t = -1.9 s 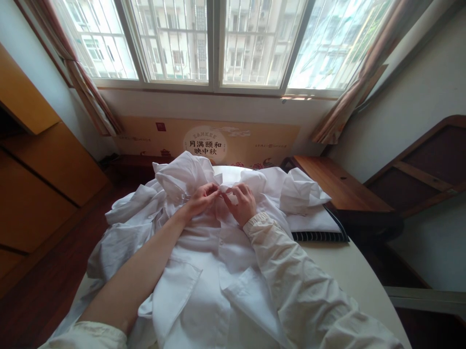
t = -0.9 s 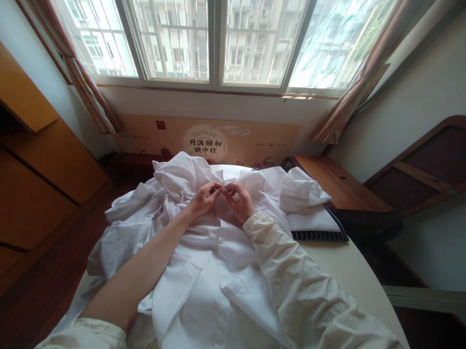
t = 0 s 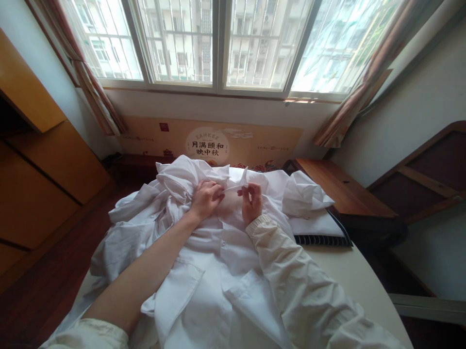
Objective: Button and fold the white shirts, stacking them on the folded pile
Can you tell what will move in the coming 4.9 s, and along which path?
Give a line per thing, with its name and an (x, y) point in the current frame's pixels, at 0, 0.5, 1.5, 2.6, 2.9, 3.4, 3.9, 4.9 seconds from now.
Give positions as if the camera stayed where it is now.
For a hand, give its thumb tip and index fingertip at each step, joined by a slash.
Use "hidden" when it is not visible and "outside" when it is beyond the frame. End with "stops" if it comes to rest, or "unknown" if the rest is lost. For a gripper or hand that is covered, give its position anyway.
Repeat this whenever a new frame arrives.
right hand: (244, 187)/(246, 187) (239, 188)/(245, 180) (225, 196)/(226, 196) (229, 195)/(228, 196) (228, 196)/(224, 193) (230, 192)/(229, 195) (239, 187)/(240, 191) (222, 192)/(224, 197)

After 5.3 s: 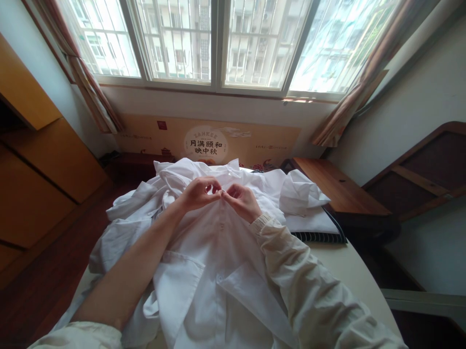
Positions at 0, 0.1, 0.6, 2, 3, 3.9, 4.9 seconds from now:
left hand: (223, 193)/(219, 195) (222, 193)/(220, 195) (220, 193)/(219, 195) (217, 204)/(217, 204) (226, 223)/(222, 228) (223, 228)/(223, 225) (225, 230)/(225, 225)
right hand: (219, 191)/(226, 199) (219, 192)/(227, 200) (221, 192)/(222, 199) (231, 197)/(237, 197) (221, 226)/(225, 229) (220, 228)/(224, 226) (224, 226)/(225, 226)

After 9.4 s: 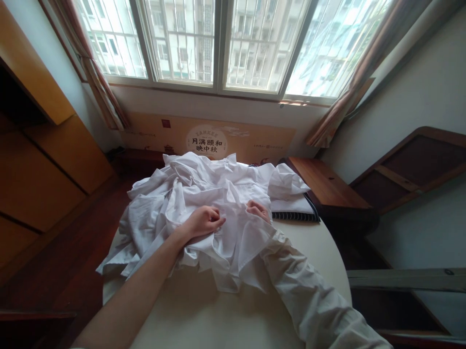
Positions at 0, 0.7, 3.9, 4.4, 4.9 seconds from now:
white button-up shirt: (217, 215) (215, 216) (177, 214) (177, 219) (164, 216)
left hand: (226, 219)/(215, 229) (191, 175)/(179, 166) (175, 181)/(174, 171) (188, 179)/(186, 176) (189, 187)/(181, 172)

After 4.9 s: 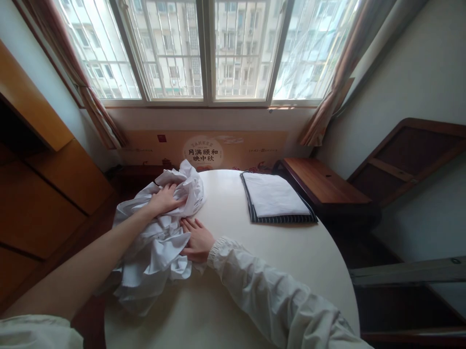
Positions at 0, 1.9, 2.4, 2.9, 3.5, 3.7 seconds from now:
white button-up shirt: (162, 233) (156, 221) stops
white short-sleeved shirt: (275, 195) (267, 164) (236, 200) (231, 201) (248, 210) (246, 217)
left hand: (186, 200)/(177, 186) (221, 202)/(221, 199) (216, 201)/(215, 200) (219, 200)/(215, 205) (229, 203)/(225, 198) (234, 213)/(227, 201)
right hand: (175, 252)/(178, 222) (299, 147)/(281, 157) (253, 187)/(255, 182) (234, 203)/(234, 203) (269, 177)/(270, 183) unknown

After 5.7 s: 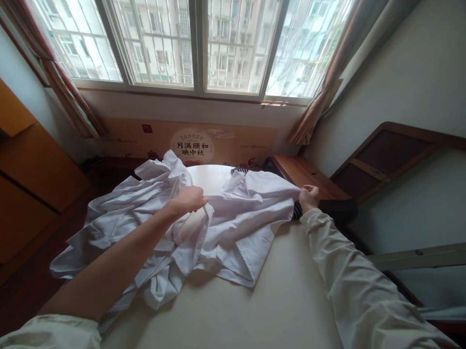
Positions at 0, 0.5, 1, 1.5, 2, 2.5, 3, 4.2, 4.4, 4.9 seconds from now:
white short-sleeved shirt: (237, 221) (238, 227) (227, 216) (226, 221) (225, 227) (224, 228) (222, 230) stops
left hand: (208, 200)/(200, 207) (236, 197)/(233, 195) (171, 157)/(166, 163) (209, 183)/(213, 175) (209, 194)/(211, 187) (212, 192)/(207, 192) (217, 190)/(215, 189) (219, 192)/(220, 189) (217, 190)/(218, 189) (217, 192)/(218, 192)
right hand: (304, 183)/(304, 186) (264, 183)/(267, 177) (299, 179)/(297, 177) (246, 185)/(245, 180) (225, 193)/(226, 184) (228, 191)/(228, 188) (223, 194)/(225, 195) unknown

